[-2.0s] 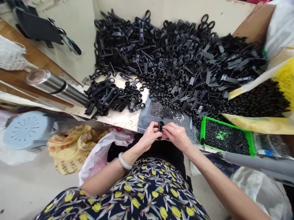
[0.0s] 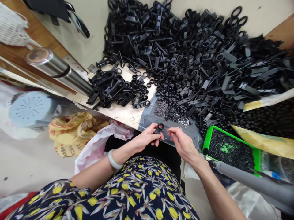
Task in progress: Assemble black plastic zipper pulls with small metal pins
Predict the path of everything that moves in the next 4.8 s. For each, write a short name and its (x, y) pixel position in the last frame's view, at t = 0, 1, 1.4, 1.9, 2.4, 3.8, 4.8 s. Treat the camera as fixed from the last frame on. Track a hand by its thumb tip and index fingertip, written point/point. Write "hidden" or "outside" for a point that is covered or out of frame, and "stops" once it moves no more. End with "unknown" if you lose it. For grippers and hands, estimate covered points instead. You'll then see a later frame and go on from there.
left hand: (164, 135)/(162, 129) (164, 135)/(164, 132) (164, 134)/(163, 132) (163, 134)/(163, 132) (162, 134)/(163, 132) (161, 134)/(163, 132) (159, 129)/(155, 126)
right hand: (172, 135)/(166, 132) (167, 136)/(163, 137) (167, 135)/(163, 137) (167, 135)/(163, 137) (167, 135)/(163, 136) (171, 136)/(168, 136) unknown

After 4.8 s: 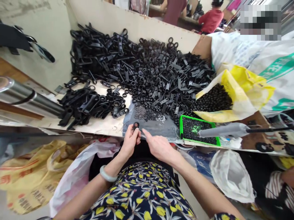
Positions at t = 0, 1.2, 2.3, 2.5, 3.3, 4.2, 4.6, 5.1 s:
black plastic zipper pull: (136, 128) (142, 122) (147, 123) (148, 123) (148, 123) (144, 124) stops
left hand: (140, 128)/(137, 127) (141, 119)/(144, 117) (148, 123)/(148, 116) (149, 121)/(149, 117) (152, 122)/(151, 121) (146, 121)/(147, 121) (145, 123)/(146, 123) (149, 126)/(149, 125)

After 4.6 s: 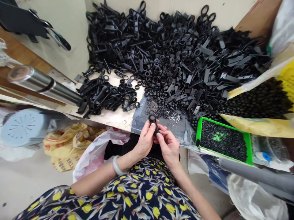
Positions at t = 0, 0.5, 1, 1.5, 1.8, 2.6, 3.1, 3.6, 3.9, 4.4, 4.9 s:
black plastic zipper pull: (154, 124) (155, 126) (158, 133) (164, 128) (160, 127) (161, 126) (155, 117) (161, 129) (159, 129) (161, 126) (155, 125)
left hand: (155, 123)/(157, 122) (159, 128)/(160, 126) (158, 141)/(164, 130) (163, 135)/(170, 130) (161, 131)/(165, 127) (163, 131)/(168, 129) (161, 123)/(165, 121) (159, 135)/(161, 137) (158, 135)/(161, 135) (163, 135)/(166, 126) (154, 123)/(157, 120)
right hand: (157, 135)/(157, 133) (165, 133)/(167, 127) (154, 138)/(152, 128) (159, 131)/(157, 124) (157, 131)/(156, 122) (157, 135)/(154, 134) (164, 133)/(167, 120) (156, 133)/(155, 122) (154, 133)/(152, 123) (158, 129)/(157, 118) (153, 131)/(156, 127)

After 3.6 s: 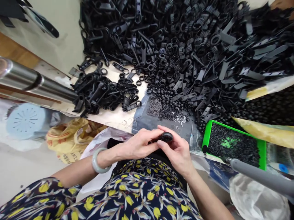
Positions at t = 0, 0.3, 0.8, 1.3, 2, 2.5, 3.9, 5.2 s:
black plastic zipper pull: (165, 137) (163, 136) (165, 132) (158, 130) (159, 141) (158, 139) (166, 124) (164, 131)
left hand: (163, 144)/(165, 145) (162, 143)/(164, 142) (167, 144)/(171, 132) (157, 129)/(161, 124) (157, 135)/(161, 138) (160, 132)/(153, 140) (169, 130)/(168, 133) (164, 141)/(162, 129)
right hand: (159, 142)/(158, 128) (157, 141)/(155, 128) (161, 136)/(161, 122) (156, 137)/(159, 131) (156, 145)/(154, 146) (158, 144)/(156, 151) (165, 129)/(161, 121) (163, 135)/(160, 126)

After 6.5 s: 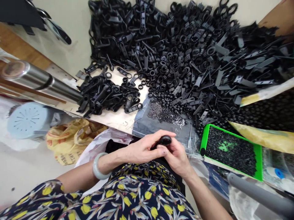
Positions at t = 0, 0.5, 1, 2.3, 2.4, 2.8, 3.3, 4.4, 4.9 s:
black plastic zipper pull: (162, 142) (164, 144) (150, 130) (158, 127) (158, 127) (160, 131) (163, 132) (165, 132) (160, 134)
gray electric screwdriver: (263, 196) (263, 196) (263, 196) (263, 196) (263, 196) (263, 196) (263, 196) (263, 196) outside
left hand: (167, 151)/(176, 136) (167, 149)/(174, 139) (148, 125)/(150, 122) (165, 136)/(168, 132) (165, 135)/(168, 131) (167, 133)/(169, 131) stops
right hand: (158, 146)/(157, 144) (159, 147)/(158, 148) (152, 136)/(153, 127) (178, 131)/(176, 131) (179, 132)/(176, 131) (179, 131)/(177, 133) (173, 133)/(172, 136) (172, 138)/(170, 133) (236, 153)/(254, 146)

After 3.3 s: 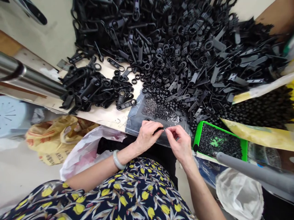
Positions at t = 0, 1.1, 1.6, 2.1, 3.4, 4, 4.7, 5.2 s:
gray electric screwdriver: (256, 172) (256, 172) outside (201, 150) hidden (251, 185) stops
left hand: (163, 129)/(163, 129) (161, 129)/(164, 129) (162, 130)/(163, 131) (162, 130)/(163, 130) (162, 130)/(163, 130) (103, 144)/(104, 139) (147, 115)/(146, 116) (144, 119)/(145, 119)
right hand: (167, 130)/(167, 133) (166, 136)/(164, 131) (228, 150)/(245, 143) (181, 127)/(191, 122) unknown

